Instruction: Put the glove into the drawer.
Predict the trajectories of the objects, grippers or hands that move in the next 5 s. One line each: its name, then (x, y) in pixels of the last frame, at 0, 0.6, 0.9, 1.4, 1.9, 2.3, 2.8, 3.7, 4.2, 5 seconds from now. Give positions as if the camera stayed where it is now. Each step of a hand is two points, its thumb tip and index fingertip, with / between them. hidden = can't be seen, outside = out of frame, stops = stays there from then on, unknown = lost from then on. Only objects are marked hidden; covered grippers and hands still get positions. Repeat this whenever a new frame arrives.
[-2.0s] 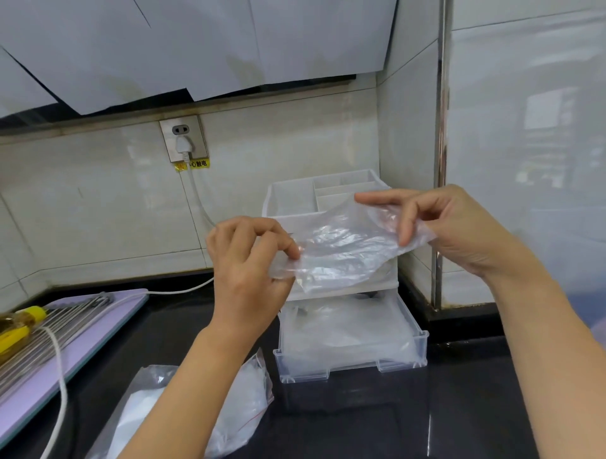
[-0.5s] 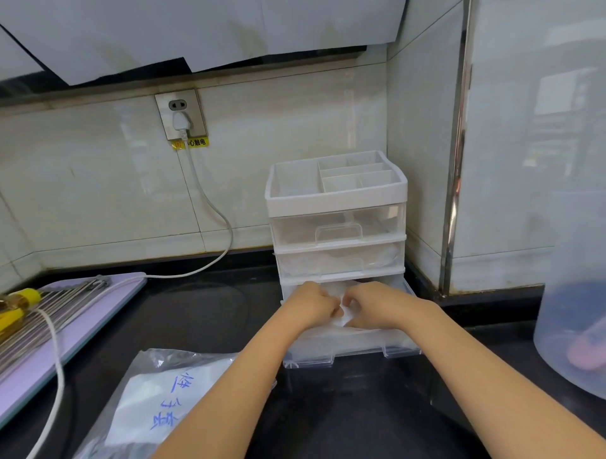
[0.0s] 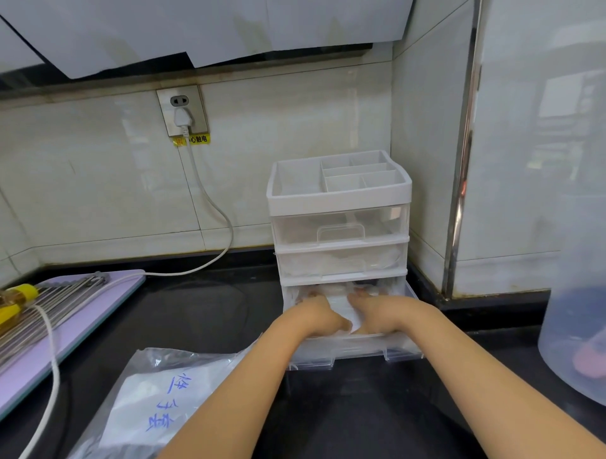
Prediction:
clear glove bag with blue writing: (161, 402) (161, 402) (161, 402) (170, 433) (147, 442) (159, 441) (154, 455) (141, 458) outside (187, 417)
clear disposable plastic glove: (343, 310) (342, 315) (332, 320) hidden hidden hidden hidden hidden hidden hidden
clear disposable plastic glove: hidden hidden hidden hidden hidden hidden hidden (242, 366) (251, 363) (318, 276)
left hand: (355, 322)/(329, 303) (346, 296)/(322, 295) (308, 278)/(301, 286) (248, 365)/(243, 352) (225, 376)/(243, 358) (237, 366)/(238, 364) (242, 362)/(251, 346) (234, 365)/(235, 369) (234, 389)/(240, 374) (251, 290)/(261, 294)
right hand: (345, 330)/(344, 289) (347, 334)/(362, 310) (339, 307)/(353, 292) (248, 351)/(256, 360) (227, 411)/(242, 398) (238, 375)/(236, 384) (234, 360)/(237, 365) (254, 353)/(226, 348) (247, 327)/(236, 329) (356, 234)/(348, 240)

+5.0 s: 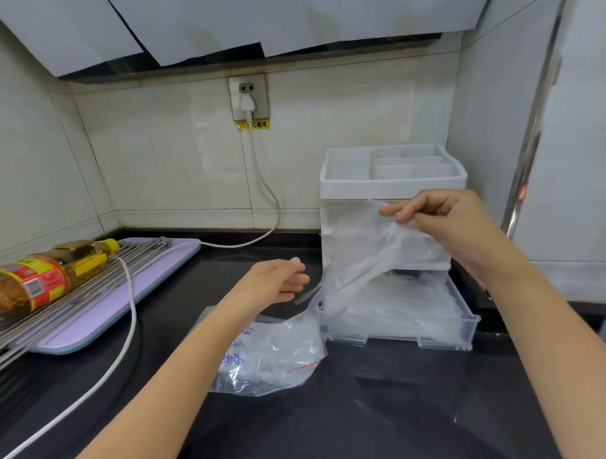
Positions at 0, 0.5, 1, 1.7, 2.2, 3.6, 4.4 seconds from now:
clear glove bag with blue writing: (265, 355) (265, 355) (265, 355) (265, 355) (265, 355) (229, 357) (239, 358)
clear disposable plastic glove: (365, 256) (399, 285) (405, 291) (383, 295) (384, 296) hidden hidden
left hand: (299, 262)/(307, 268) (404, 294)/(400, 285) (373, 304)/(388, 306) (383, 310)/(374, 311) (383, 314)/(362, 304) (284, 330)/(294, 321) (284, 320)/(283, 323)
right hand: (406, 220)/(398, 224) (461, 251)/(441, 262) (449, 266)/(436, 271) (391, 301)/(389, 297) (410, 304)/(414, 298) (293, 363)/(305, 349) (298, 287)/(292, 294)

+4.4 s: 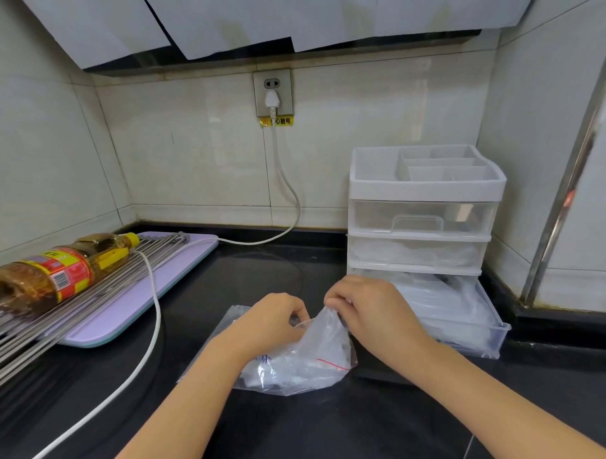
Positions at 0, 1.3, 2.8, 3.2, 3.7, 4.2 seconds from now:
clear glove bag with blue writing: (275, 362) (292, 337) stops
clear disposable plastic glove: (325, 333) (368, 256) (435, 244) (414, 276) (423, 295) (427, 298)
left hand: (310, 322)/(308, 325) (316, 271)/(324, 270) (400, 225)/(387, 244) (366, 234)/(359, 237) (437, 306)/(421, 309) (442, 305)/(413, 297)
right hand: (330, 289)/(322, 297) (418, 211)/(413, 208) (466, 211)/(473, 241) (449, 256)/(465, 275) (432, 281)/(461, 285) (435, 280)/(433, 281)

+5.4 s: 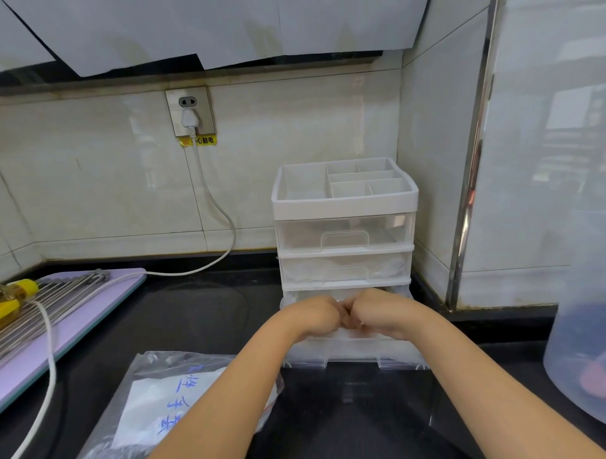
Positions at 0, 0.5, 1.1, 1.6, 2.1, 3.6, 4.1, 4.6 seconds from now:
clear glove bag with blue writing: (170, 402) (170, 402) (170, 402) (179, 439) (158, 438) (140, 458) stops
clear disposable plastic glove: hidden hidden hidden hidden hidden (262, 358) (246, 352) (238, 348)
left hand: (341, 324)/(352, 326) (315, 326)/(318, 327) (334, 303)/(334, 285) (251, 349)/(254, 336) (251, 374)/(257, 362) (255, 345)/(249, 346) (238, 330)/(238, 330) (227, 324)/(229, 329)
right hand: (353, 319)/(341, 328) (348, 316)/(352, 292) (363, 297)/(368, 304) (263, 340)/(251, 340) (241, 400)/(254, 387) (250, 317)/(253, 328) (231, 337)/(246, 340) (245, 330)/(246, 345)

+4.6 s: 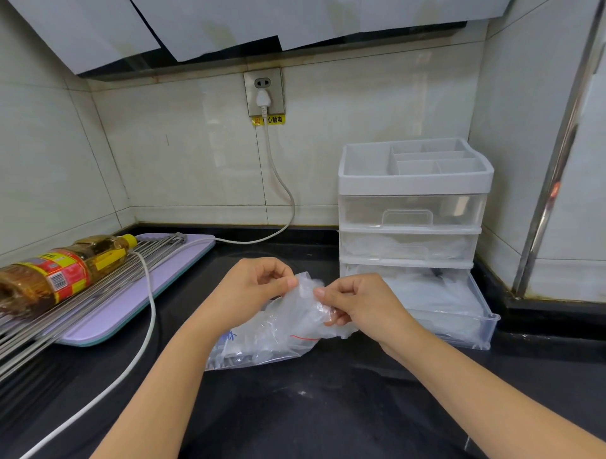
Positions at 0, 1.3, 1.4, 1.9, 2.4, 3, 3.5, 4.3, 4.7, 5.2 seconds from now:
clear glove bag with blue writing: (258, 343) (258, 343) (258, 343) (258, 343) (258, 343) (245, 347) (225, 341) stops
clear disposable plastic glove: (305, 303) (312, 299) (313, 300) (311, 313) (305, 301) (320, 290) (381, 241) (402, 236) (409, 267) (426, 287)
left hand: (295, 281)/(297, 286) (305, 280)/(304, 287) (307, 283)/(309, 285) (319, 290)/(315, 303) (298, 270)/(303, 279) (307, 341)/(320, 304) (307, 278)/(324, 257) (378, 231)/(376, 240) (360, 256)/(347, 259) (424, 293)/(407, 307)
right hand: (312, 288)/(312, 300) (300, 295)/(304, 301) (298, 294)/(305, 301) (291, 311)/(323, 311) (298, 283)/(299, 296) (323, 269)/(318, 280) (404, 204)/(390, 203) (446, 194)/(424, 211) (460, 266)/(480, 269) (458, 280)/(457, 276)

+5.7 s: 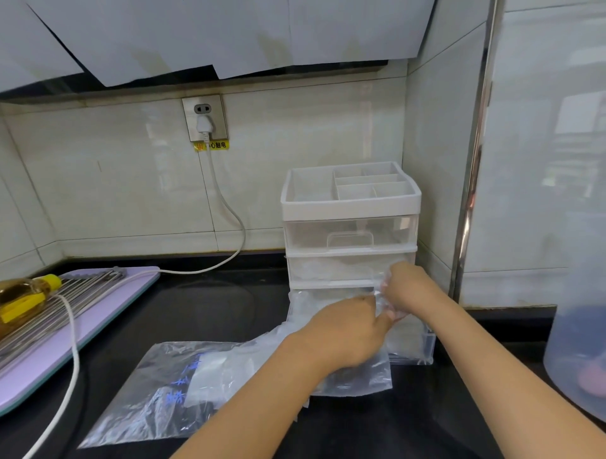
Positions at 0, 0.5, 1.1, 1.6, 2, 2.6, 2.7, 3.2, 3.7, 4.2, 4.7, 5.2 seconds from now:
clear disposable plastic glove: (365, 305) (381, 303) (360, 311) (351, 313) (351, 317) hidden hidden hidden hidden hidden hidden hidden
clear disposable plastic glove: (346, 371) (346, 371) (346, 371) (346, 371) (346, 371) (323, 354) (323, 327) (337, 284) (367, 311) (369, 314) (348, 318) (340, 319)
left hand: (390, 308)/(373, 311) (379, 318)/(349, 353) (359, 316)/(354, 326) (322, 318)/(326, 331) (323, 291)/(320, 300) (315, 349)/(313, 320) (321, 340)/(310, 310) (309, 268)/(302, 277) (374, 306)/(365, 299) (363, 312)/(348, 321) (331, 301)/(343, 289) (318, 319)/(319, 329)
right hand: (390, 283)/(389, 293) (415, 289)/(402, 274) (367, 282)/(364, 290) (374, 318)/(371, 323) (358, 282)/(367, 298) (343, 350)/(336, 326) (336, 321)/(324, 298) (385, 273)/(363, 268) (402, 297)/(374, 285) (384, 289)/(401, 288) (367, 320)/(350, 325) (373, 327)/(342, 329)

